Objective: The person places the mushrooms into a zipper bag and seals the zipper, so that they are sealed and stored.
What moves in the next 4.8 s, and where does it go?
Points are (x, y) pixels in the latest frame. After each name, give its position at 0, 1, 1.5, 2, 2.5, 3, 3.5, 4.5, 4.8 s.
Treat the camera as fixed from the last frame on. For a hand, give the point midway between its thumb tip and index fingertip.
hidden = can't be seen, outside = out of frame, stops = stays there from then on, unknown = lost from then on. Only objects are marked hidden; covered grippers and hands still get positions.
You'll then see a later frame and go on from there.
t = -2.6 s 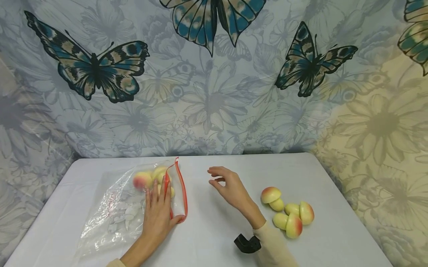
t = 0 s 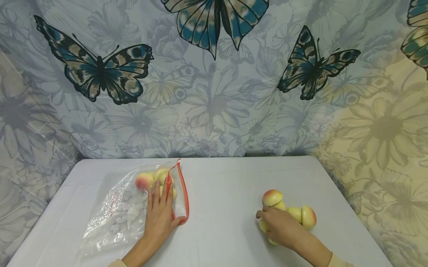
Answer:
yellow toy mushroom with red cap: (267, 229) (258, 219) (239, 190) (236, 176) (229, 174) (209, 175) (195, 180) (178, 181) (174, 181)
right hand: (269, 228) (261, 217) (250, 190) (248, 177) (242, 174) (221, 175) (206, 178) (193, 181) (189, 182)

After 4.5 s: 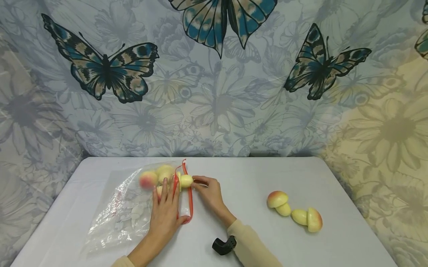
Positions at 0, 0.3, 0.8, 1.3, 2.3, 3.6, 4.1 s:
yellow toy mushroom with red cap: (182, 181) (178, 181) (173, 182) (168, 184) stops
yellow toy mushroom with red cap: (279, 202) (279, 202) (279, 202) (279, 202) (279, 202) (264, 196) (256, 194)
right hand: (197, 181) (193, 181) (190, 183) (189, 187) (230, 178) (268, 193) (260, 193)

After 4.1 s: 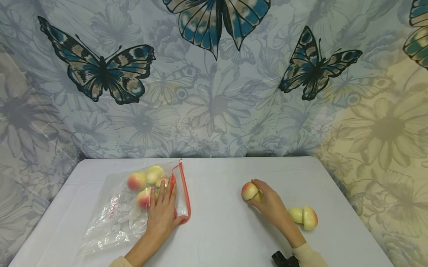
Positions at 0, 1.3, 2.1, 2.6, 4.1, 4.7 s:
yellow toy mushroom with red cap: (252, 193) (250, 181) (222, 174) (194, 182) (178, 179) (171, 180)
right hand: (257, 192) (260, 183) (232, 175) (204, 181) (190, 178) (189, 180)

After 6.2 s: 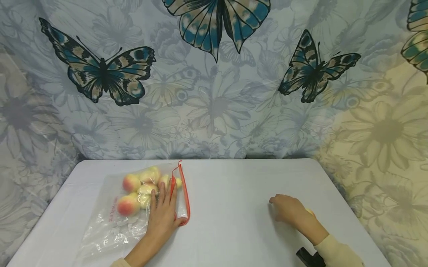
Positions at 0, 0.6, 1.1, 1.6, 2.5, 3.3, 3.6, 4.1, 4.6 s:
yellow toy mushroom with red cap: (310, 213) (295, 210) (284, 208) (269, 197) (216, 178) (184, 175) (184, 182) (180, 188) (178, 191)

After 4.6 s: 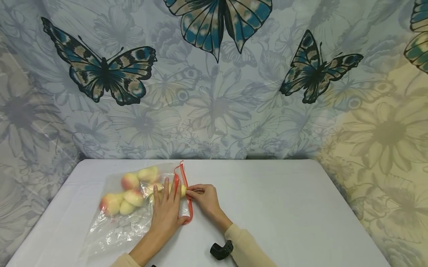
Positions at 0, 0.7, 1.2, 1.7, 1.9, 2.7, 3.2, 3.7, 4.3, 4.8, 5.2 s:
clear zipper bag with red seal: (136, 211) (136, 210) (138, 210) (139, 211) (139, 211) (142, 208) (142, 208) (143, 209) (144, 209) (147, 207) (146, 206)
yellow toy mushroom with red cap: (178, 191) (179, 195) (179, 198) (179, 201) stops
left hand: (189, 202) (191, 201) (199, 203) (194, 189) (187, 176) (186, 162) (187, 164) (191, 163) stops
right hand: (192, 192) (191, 198) (196, 206) (210, 189) (211, 180) (191, 165) (191, 167) (191, 168) (192, 169) (192, 170) (192, 182)

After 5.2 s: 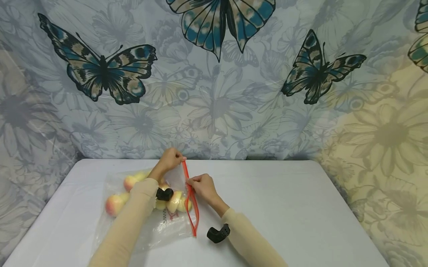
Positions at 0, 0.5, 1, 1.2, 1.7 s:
clear zipper bag with red seal: (145, 207) (145, 207) (146, 206) (147, 207) (154, 207)
left hand: (190, 161) (190, 161) (189, 161) (191, 162) (199, 163)
right hand: (192, 183) (194, 193) (197, 209) (199, 218) (206, 242)

